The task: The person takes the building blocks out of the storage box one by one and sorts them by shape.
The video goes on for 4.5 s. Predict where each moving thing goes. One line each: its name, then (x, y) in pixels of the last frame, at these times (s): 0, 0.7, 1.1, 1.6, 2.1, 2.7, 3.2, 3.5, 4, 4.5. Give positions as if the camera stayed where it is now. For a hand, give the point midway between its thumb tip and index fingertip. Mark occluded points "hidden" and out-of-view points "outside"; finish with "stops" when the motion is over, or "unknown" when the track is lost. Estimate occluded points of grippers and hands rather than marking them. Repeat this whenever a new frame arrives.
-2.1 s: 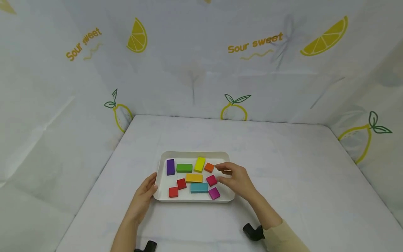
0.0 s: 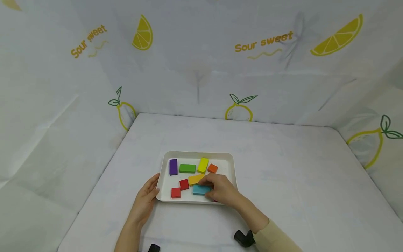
teal rectangular block: (201, 190) (202, 189) (226, 163) (247, 153) (247, 159) stops
right hand: (205, 191) (206, 190) (230, 165) (252, 153) (252, 158) (249, 160) (249, 160) (249, 161) (247, 155) (223, 162)

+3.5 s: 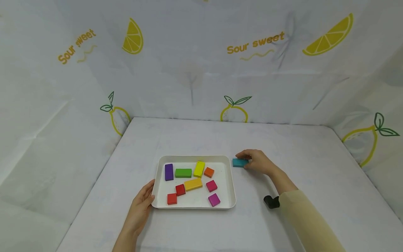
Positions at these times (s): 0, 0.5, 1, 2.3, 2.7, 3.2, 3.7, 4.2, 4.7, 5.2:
orange-yellow rectangular block: (193, 184) (193, 184) (193, 184) (193, 184) (193, 184) (193, 184) (192, 185) (192, 184) (192, 184) (200, 175)
right hand: (246, 163) (243, 156) (219, 165) (198, 182) (197, 183) (196, 185) (196, 185) (196, 185) (196, 184) (203, 177)

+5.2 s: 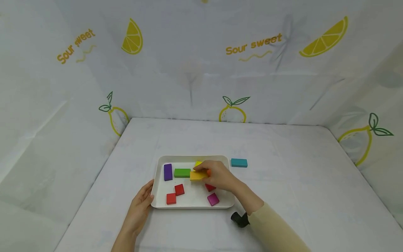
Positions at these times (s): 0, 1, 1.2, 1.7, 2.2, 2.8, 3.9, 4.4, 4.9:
orange-yellow rectangular block: (199, 175) (234, 161) (239, 163) (242, 171) stops
right hand: (202, 177) (239, 162) (244, 163) (247, 171) (247, 173) (246, 172) (246, 172) (244, 170) (235, 169)

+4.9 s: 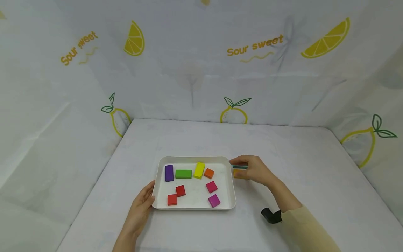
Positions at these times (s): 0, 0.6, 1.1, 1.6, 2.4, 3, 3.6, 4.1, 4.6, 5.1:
bright yellow rectangular block: (200, 170) (200, 170) (200, 170) (200, 170) (199, 169) (199, 169) (199, 169) (201, 168) (218, 159) (240, 164)
right hand: (237, 170) (216, 172) (208, 169) (204, 168) (203, 168) (203, 169) (204, 169) (206, 168) (224, 160) (246, 164)

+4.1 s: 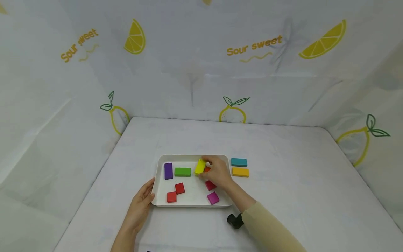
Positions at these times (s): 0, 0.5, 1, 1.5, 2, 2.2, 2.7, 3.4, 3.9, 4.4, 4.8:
bright yellow rectangular block: (200, 166) (218, 157) (239, 162) (249, 169) (249, 176) (249, 178) (247, 182) (244, 183) stops
right hand: (205, 166) (224, 158) (245, 162) (255, 169) (255, 176) (254, 179) (253, 183) stops

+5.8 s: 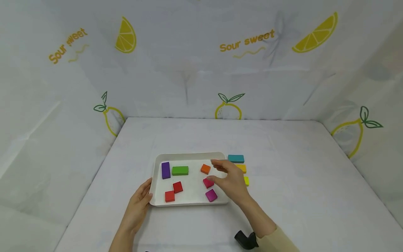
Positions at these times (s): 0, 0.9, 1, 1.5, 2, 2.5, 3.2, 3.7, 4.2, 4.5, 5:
green rectangular block: (180, 171) (180, 171) (180, 171) (180, 171) (180, 171) (180, 171) (183, 168) (197, 161) (220, 163) (235, 166) (242, 176)
right hand: (214, 170) (183, 167) (182, 167) (183, 167) (183, 169) (184, 171) (188, 167) (202, 160) (226, 163) (240, 166) (248, 176)

